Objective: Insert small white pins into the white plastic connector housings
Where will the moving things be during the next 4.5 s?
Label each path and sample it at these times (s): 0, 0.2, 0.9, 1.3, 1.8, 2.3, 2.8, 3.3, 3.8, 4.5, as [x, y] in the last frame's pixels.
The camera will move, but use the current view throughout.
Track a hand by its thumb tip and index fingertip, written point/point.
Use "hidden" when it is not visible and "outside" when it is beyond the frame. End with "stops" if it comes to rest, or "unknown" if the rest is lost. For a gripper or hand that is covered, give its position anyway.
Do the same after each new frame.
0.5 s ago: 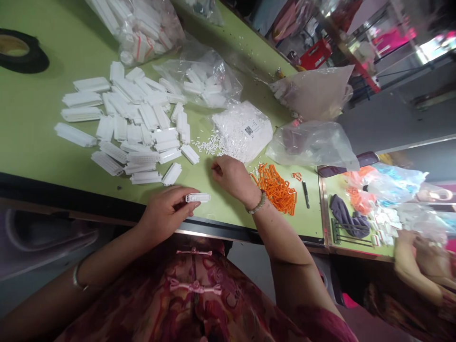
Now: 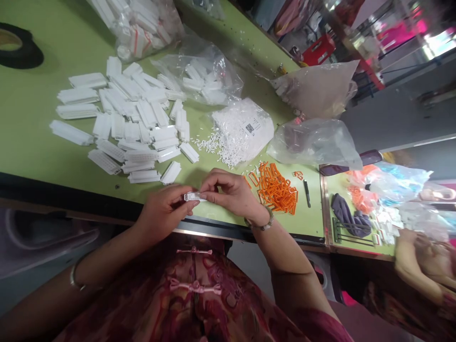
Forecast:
left hand: [194, 200]/[195, 197] [195, 200]/[194, 197] [195, 202]/[193, 206] [195, 202]/[191, 206] [195, 203]/[191, 207] [197, 200]/[196, 194] stops
right hand: [197, 194]/[202, 194] [191, 199]/[198, 200] [194, 199]/[196, 199] [193, 196]/[196, 201] [190, 200]/[195, 200] [220, 160]/[216, 164] [202, 189]/[204, 191] [196, 193]/[198, 194] [195, 196]/[193, 194] [211, 151]/[207, 156]

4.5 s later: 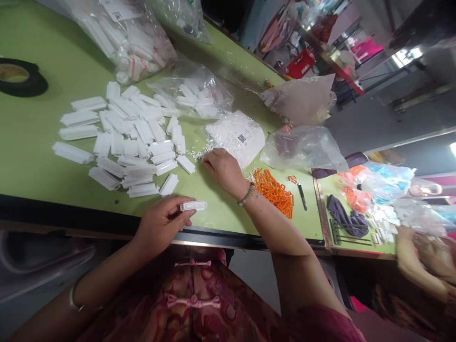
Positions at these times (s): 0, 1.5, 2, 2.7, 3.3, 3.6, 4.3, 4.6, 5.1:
right hand: [207, 161]/[204, 167] [201, 207]/[196, 207] [202, 201]/[195, 193] [206, 163]/[201, 165] [205, 164]/[201, 166] [204, 164]/[201, 168] [199, 201]/[202, 206] [197, 200]/[202, 205] [194, 204]/[197, 205]

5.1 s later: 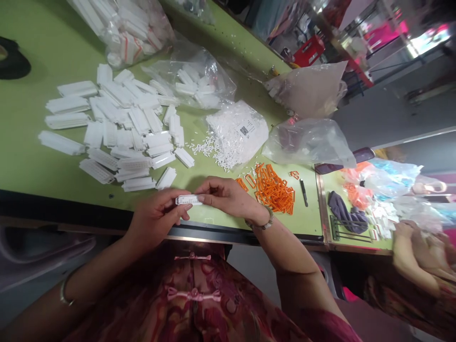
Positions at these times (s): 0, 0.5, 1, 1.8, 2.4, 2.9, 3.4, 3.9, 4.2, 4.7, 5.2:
right hand: [193, 199]/[196, 200] [200, 156]/[197, 159] [202, 173]/[207, 175] [197, 200]/[202, 201] [199, 163]/[196, 165] [199, 195]/[204, 196] [192, 204]/[198, 198] [194, 148]/[188, 144] [202, 155]/[196, 157] [213, 167]/[209, 169] [214, 182]/[215, 183]

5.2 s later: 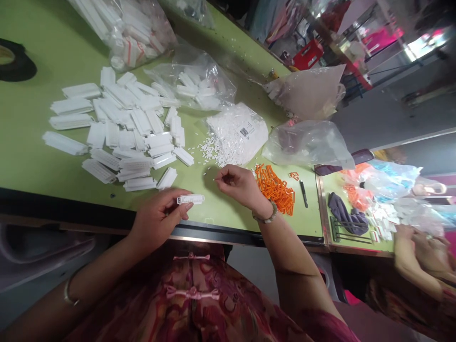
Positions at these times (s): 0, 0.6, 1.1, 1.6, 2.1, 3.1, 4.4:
left hand: [189, 204]/[190, 199] [190, 204]/[191, 201] [189, 206]/[193, 202] [189, 204]/[191, 199] [188, 202]/[189, 197] [187, 207]/[191, 200] [174, 105]/[174, 103]
right hand: [214, 183]/[215, 184] [202, 204]/[204, 206] [199, 204]/[203, 205] [199, 196]/[200, 187] [201, 190]/[204, 192] [192, 206]/[194, 202] [208, 185]/[204, 182]

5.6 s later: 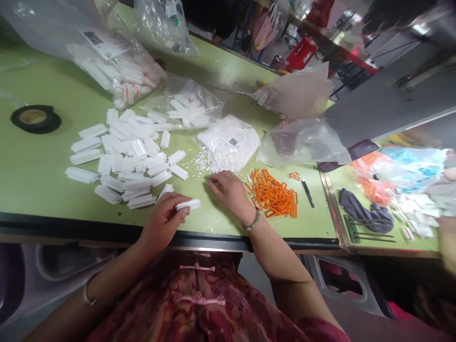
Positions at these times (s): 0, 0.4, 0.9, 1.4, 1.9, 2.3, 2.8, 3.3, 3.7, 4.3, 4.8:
white plastic connector housing: [188, 205] [185, 205] [192, 208] [193, 208] [193, 208] [193, 207] [180, 198] [179, 209] [191, 214] [194, 218] [193, 220]
labeled clear bag of small white pins: [229, 144] [229, 144] [224, 145] [227, 143] [221, 152] [220, 149] [226, 147] stops
left hand: [188, 209]/[191, 204] [188, 209]/[190, 202] [192, 210]/[196, 207] [192, 209]/[194, 207] [192, 209]/[195, 206] [193, 209]/[195, 205] [184, 202]/[182, 197] [181, 214]/[181, 207] [192, 220]/[191, 213] [195, 222]/[195, 216] [193, 224]/[195, 218]
right hand: [209, 182]/[207, 182] [204, 181]/[202, 182] [231, 128]/[241, 128] [232, 118]/[241, 125] [227, 127]/[233, 136] [230, 116]/[238, 125] [227, 170]/[222, 170] [191, 221]/[192, 225] [203, 212]/[203, 214] [205, 214]/[205, 217] [198, 220]/[199, 215]

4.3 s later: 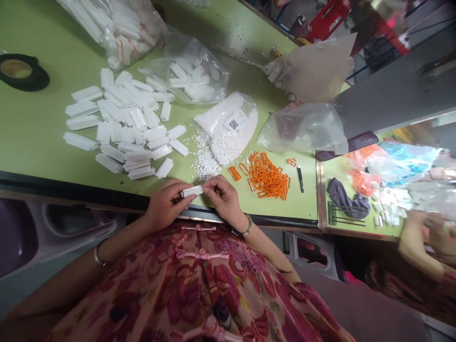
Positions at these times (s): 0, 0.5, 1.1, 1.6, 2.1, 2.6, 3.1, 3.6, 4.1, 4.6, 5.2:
white plastic connector housing: [192, 192] [192, 194] [188, 190] [189, 188] [192, 190] [192, 193] [186, 186] [189, 191] [191, 194] [186, 184] [189, 188]
left hand: [193, 195]/[193, 191] [191, 197]/[193, 192] [187, 194]/[188, 189] [190, 192]/[189, 187] [192, 194]/[192, 189] [191, 196]/[194, 192] [185, 190]/[185, 185] [191, 195]/[191, 190] [191, 196]/[193, 192] [188, 189]/[186, 185] [189, 193]/[190, 188]
right hand: [202, 189]/[202, 192] [197, 193]/[197, 190] [212, 187]/[211, 181] [218, 193]/[216, 196] [212, 193]/[211, 196] [200, 192]/[202, 194] [198, 196]/[200, 197] [199, 189]/[199, 191] [199, 189]/[199, 184] [200, 192]/[202, 194] [196, 189]/[197, 191]

